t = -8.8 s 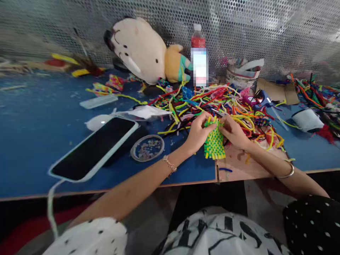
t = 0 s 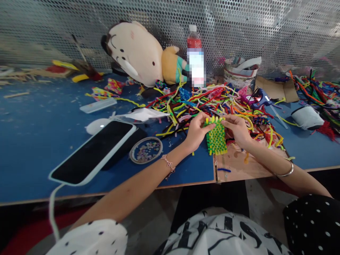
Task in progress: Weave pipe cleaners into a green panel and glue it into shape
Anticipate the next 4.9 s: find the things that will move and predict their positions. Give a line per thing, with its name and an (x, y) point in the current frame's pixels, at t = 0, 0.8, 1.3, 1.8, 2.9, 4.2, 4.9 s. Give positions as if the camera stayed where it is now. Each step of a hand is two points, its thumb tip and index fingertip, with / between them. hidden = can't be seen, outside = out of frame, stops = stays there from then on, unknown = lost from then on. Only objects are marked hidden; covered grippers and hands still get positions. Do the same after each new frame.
left hand: (217, 126)/(208, 122) (216, 123)/(206, 117) (218, 121)/(216, 121) (220, 126)/(217, 125) (220, 124)/(217, 123) (221, 126)/(213, 128) (217, 122)/(209, 122)

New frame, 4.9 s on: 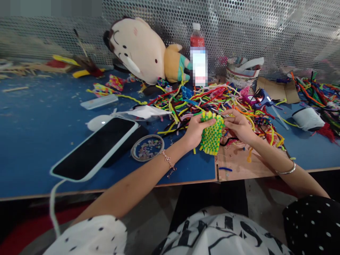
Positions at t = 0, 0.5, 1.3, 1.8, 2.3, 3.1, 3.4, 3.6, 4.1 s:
green and yellow woven pipe cleaner panel: (211, 135) (211, 135) (212, 134) (211, 135) (212, 135) (212, 136) (214, 132) (215, 130) (217, 130)
left hand: (219, 121)/(212, 121) (222, 123)/(214, 122) (222, 123)/(213, 122) (222, 124)/(214, 124) (223, 123)/(213, 124) (224, 124)/(212, 126) (224, 127)/(218, 128) (224, 129)/(219, 129) (213, 131)/(223, 136)
right hand: (222, 124)/(223, 116) (220, 126)/(224, 118) (222, 125)/(223, 118) (222, 126)/(223, 118) (223, 126)/(222, 121) (219, 124)/(219, 124) (224, 125)/(220, 123) (225, 127)/(219, 128) (228, 128)/(221, 128)

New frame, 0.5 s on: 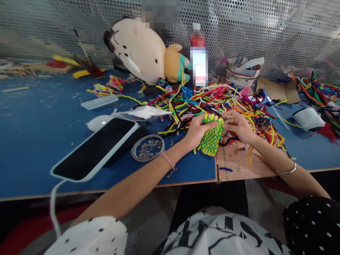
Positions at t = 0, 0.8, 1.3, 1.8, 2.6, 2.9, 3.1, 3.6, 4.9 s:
green and yellow woven pipe cleaner panel: (211, 135) (212, 134) (212, 135) (212, 135) (212, 136) (215, 132) (215, 130) (217, 130) (215, 128)
left hand: (222, 123)/(214, 122) (223, 123)/(213, 122) (223, 124)/(214, 124) (224, 123)/(213, 124) (224, 124)/(212, 126) (224, 127)/(218, 128) (224, 129)/(219, 129) (214, 131)/(224, 136) (222, 124)/(217, 122)
right hand: (221, 126)/(224, 118) (223, 125)/(224, 118) (222, 126)/(224, 118) (223, 126)/(223, 121) (219, 124)/(219, 124) (224, 125)/(220, 123) (225, 127)/(220, 128) (229, 128)/(222, 128) (227, 125)/(222, 125)

